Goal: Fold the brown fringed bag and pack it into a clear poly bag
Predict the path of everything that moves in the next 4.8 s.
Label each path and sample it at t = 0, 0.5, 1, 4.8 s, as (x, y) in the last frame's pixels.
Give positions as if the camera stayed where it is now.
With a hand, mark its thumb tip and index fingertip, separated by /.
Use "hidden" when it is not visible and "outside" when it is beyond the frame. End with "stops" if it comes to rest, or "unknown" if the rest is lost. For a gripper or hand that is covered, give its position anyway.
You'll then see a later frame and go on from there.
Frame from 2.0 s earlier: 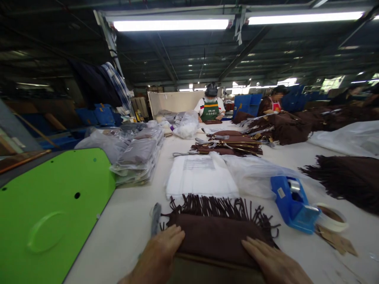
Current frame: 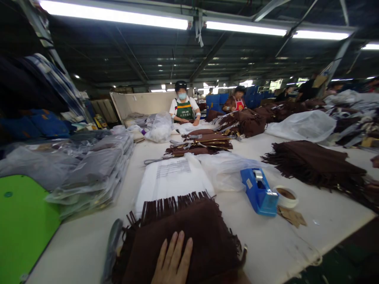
brown fringed bag: (178, 241) (171, 251) (171, 253) (171, 243)
left hand: (186, 262)/(191, 240) (189, 273)/(195, 253) (182, 276)/(189, 263) (184, 281)/(178, 235)

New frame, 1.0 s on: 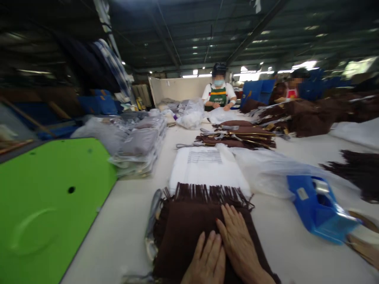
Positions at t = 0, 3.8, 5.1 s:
brown fringed bag: (201, 235) (204, 227) (211, 237)
left hand: (215, 262)/(222, 252) (217, 267)/(213, 223) (166, 263)/(172, 262)

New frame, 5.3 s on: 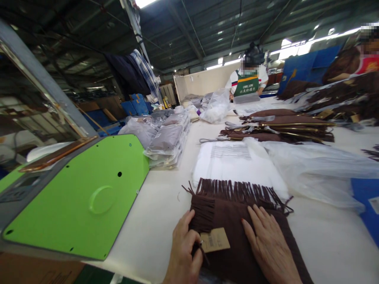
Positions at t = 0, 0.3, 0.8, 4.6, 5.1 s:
brown fringed bag: (237, 235) (234, 233) (305, 218) stops
left hand: (192, 249)/(200, 247) (196, 258)/(202, 249) (189, 213)/(186, 202) unknown
right hand: (256, 234)/(241, 221) (257, 234)/(241, 222) (296, 216)/(293, 206) unknown

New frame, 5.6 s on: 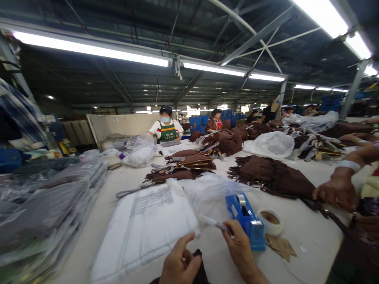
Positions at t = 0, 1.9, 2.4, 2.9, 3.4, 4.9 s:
brown fringed bag: (198, 273) (198, 273) (198, 273) (198, 273) (198, 273) outside
small clear plastic bag: (213, 223) (201, 220) (183, 255) outside outside outside
right hand: (223, 227)/(222, 228) (232, 208)/(232, 212) unknown

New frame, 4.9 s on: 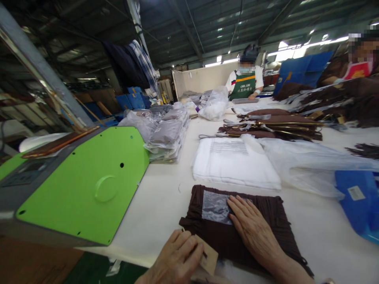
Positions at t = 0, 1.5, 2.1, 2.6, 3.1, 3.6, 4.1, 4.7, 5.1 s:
brown fringed bag: (237, 229) (240, 229) (244, 231) (239, 228) (234, 221) stops
small clear plastic bag: (222, 208) (231, 209) stops
left hand: (197, 259)/(203, 246) (179, 277)/(187, 275) (195, 217)/(201, 209) (203, 227)/(211, 219) (186, 197)/(189, 188) (216, 174)/(215, 170) (216, 166)/(213, 168) (216, 168)/(215, 170) (219, 173)/(214, 169)
right hand: (231, 217)/(226, 202) (223, 229)/(215, 211) (224, 229)/(216, 211) (248, 228)/(236, 211) (246, 221)/(236, 208) (234, 173)/(235, 171) (232, 169)/(235, 170) (237, 171)/(237, 170) (228, 174)/(230, 170)

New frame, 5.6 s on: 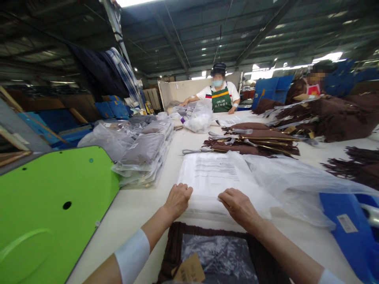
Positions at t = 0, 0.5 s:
left hand: (185, 195)/(190, 198) (166, 198)/(164, 205)
right hand: (222, 198)/(221, 202) (262, 210)/(260, 206)

